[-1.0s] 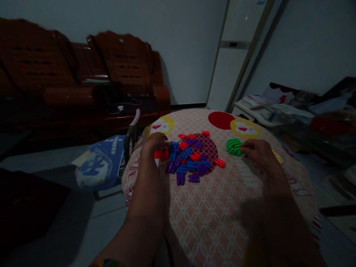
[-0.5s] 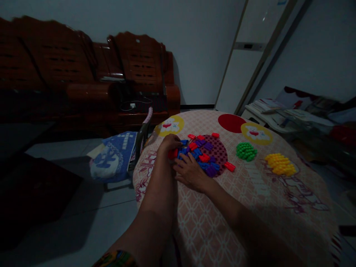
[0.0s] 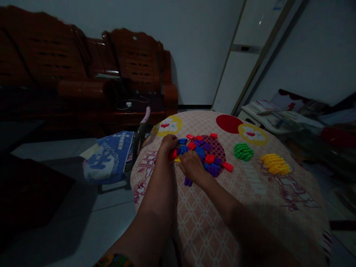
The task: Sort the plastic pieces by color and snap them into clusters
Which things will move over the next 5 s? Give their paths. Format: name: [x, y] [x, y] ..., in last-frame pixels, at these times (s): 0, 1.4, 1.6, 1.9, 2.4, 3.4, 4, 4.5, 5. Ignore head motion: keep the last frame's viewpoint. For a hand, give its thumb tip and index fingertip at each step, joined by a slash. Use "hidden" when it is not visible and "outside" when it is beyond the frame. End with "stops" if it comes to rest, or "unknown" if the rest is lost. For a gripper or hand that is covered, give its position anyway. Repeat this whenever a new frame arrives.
yellow plastic piece: [177, 160] [268, 160] [269, 160] hidden hidden hidden hidden hidden hidden
left hand: [177, 140]/[178, 141] [178, 140]/[177, 142] [178, 140]/[177, 142] [178, 140]/[177, 142] [183, 141]/[183, 142] [212, 154]/[213, 154] [190, 152]/[190, 148] [197, 150]/[199, 147] [200, 152]/[204, 149]
right hand: [181, 161]/[181, 161] [271, 160]/[268, 160] [268, 161]/[267, 162] [296, 160]/[292, 159] [271, 162]/[265, 162] [226, 165]/[224, 160] [215, 170]/[213, 162] [227, 167]/[224, 160] [229, 166]/[226, 160]

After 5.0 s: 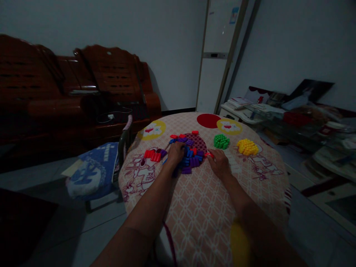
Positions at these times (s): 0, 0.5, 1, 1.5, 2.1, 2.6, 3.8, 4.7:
blue plastic piece: hidden [175, 140] [208, 148] [256, 152] [257, 158] stops
blue plastic piece: hidden hidden hidden hidden hidden [187, 149] [207, 155] [209, 156]
blue plastic piece: hidden hidden hidden hidden hidden hidden [208, 162] [207, 177]
left hand: [183, 149]/[186, 145] [176, 143]/[176, 138] [209, 152]/[209, 148] [180, 139]/[181, 136] [186, 151]/[188, 146] [183, 154]/[183, 150] [208, 154]/[207, 157] [208, 160]/[210, 153]
right hand: [208, 155]/[206, 151] [209, 155]/[207, 150] [210, 152]/[208, 151] [256, 154]/[255, 151] [257, 159]/[259, 160] [257, 159]/[261, 158] [209, 155]/[209, 154] [213, 154]/[214, 156]

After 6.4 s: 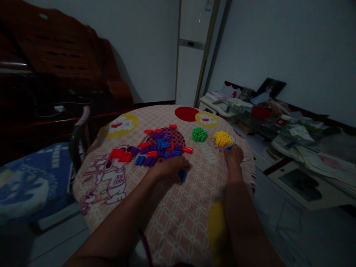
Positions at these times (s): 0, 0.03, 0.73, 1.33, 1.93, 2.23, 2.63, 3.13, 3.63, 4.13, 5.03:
blue plastic piece: hidden hidden hidden [171, 141] [182, 147] [194, 147] [226, 148] hidden hidden hidden hidden
blue plastic piece: hidden hidden hidden hidden hidden hidden hidden hidden [163, 145] [183, 147] [231, 151]
left hand: [179, 183]/[191, 169] [179, 183]/[191, 169] [187, 169]/[193, 161] [171, 145]/[171, 141] [185, 149]/[185, 147] [188, 151]/[189, 146] [186, 151]/[189, 149] [184, 153]/[188, 151] [163, 149]/[162, 143] [184, 146]/[182, 145] [193, 155]/[193, 153]
right hand: [226, 149]/[231, 148] [227, 149]/[231, 148] [228, 145]/[234, 144] [217, 140]/[217, 139] [185, 153]/[181, 148] [195, 147]/[192, 144] [227, 147]/[225, 145] [227, 145]/[226, 145] [217, 142]/[216, 145] [186, 152]/[185, 144] [232, 150]/[232, 151]

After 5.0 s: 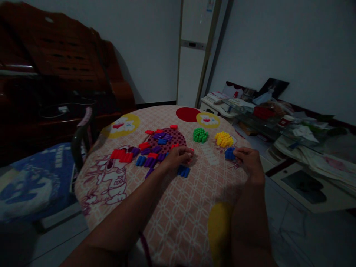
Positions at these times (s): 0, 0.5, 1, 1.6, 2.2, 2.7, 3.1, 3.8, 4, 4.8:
blue plastic piece: hidden hidden hidden hidden [189, 156] [190, 159] [192, 157] [238, 156] [241, 156] hidden
blue plastic piece: hidden hidden hidden hidden hidden [179, 153] [179, 153] [181, 150] [181, 151] [188, 153]
left hand: [194, 156]/[193, 153] [193, 156]/[193, 154] [191, 160]/[194, 158] [164, 144]/[168, 138] [180, 150]/[182, 149] [175, 150]/[177, 149] [172, 155]/[172, 154] [175, 151]/[177, 148] [175, 151]/[177, 147] [181, 151]/[182, 149]
right hand: [233, 151]/[233, 151] [237, 150]/[237, 154] [225, 155]/[233, 158] [238, 153]/[239, 154] [206, 154]/[205, 154] [193, 158]/[193, 157] [194, 158]/[197, 159] [242, 156]/[241, 156] [240, 156]/[239, 154] [217, 151]/[214, 151]

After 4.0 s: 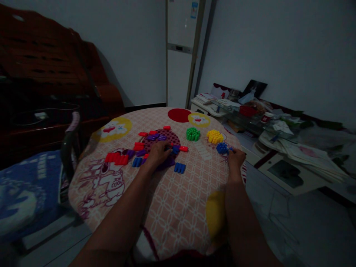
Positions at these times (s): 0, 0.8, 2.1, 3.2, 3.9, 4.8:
blue plastic piece: [176, 150] [183, 151] [232, 151] hidden hidden hidden
blue plastic piece: hidden [178, 152] [179, 154] [181, 153] [188, 152] [225, 150]
left hand: [170, 150]/[172, 147] [176, 150]/[177, 148] [179, 151]/[179, 150] [180, 152]/[181, 149] [188, 154]/[189, 150] [180, 151]/[182, 148]
right hand: [230, 150]/[229, 149] [209, 147]/[206, 148] [229, 150]/[230, 149] [210, 148]/[209, 149] [190, 153]/[190, 156] [225, 153]/[223, 150]

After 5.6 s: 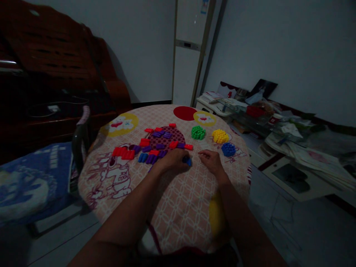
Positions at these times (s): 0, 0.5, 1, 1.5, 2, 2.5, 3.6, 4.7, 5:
blue plastic piece: [189, 162] [196, 152] [226, 147] [224, 147] hidden hidden hidden hidden hidden
blue plastic piece: [143, 157] [143, 157] [143, 157] [143, 157] hidden hidden [200, 148] hidden hidden
left hand: [187, 167]/[190, 161] [193, 155]/[195, 154] [188, 151]/[192, 150] [190, 154]/[193, 154] [149, 140]/[152, 138] [146, 158]/[148, 155] [194, 150]/[190, 153] [188, 153]/[190, 153] [161, 141]/[165, 138]
right hand: [200, 156]/[197, 154] [198, 154]/[197, 153] [224, 150]/[225, 150] [223, 149]/[226, 148] [221, 148]/[221, 150] [219, 148]/[218, 149] [200, 149]/[202, 145] [234, 154]/[235, 150] [209, 163]/[210, 158]

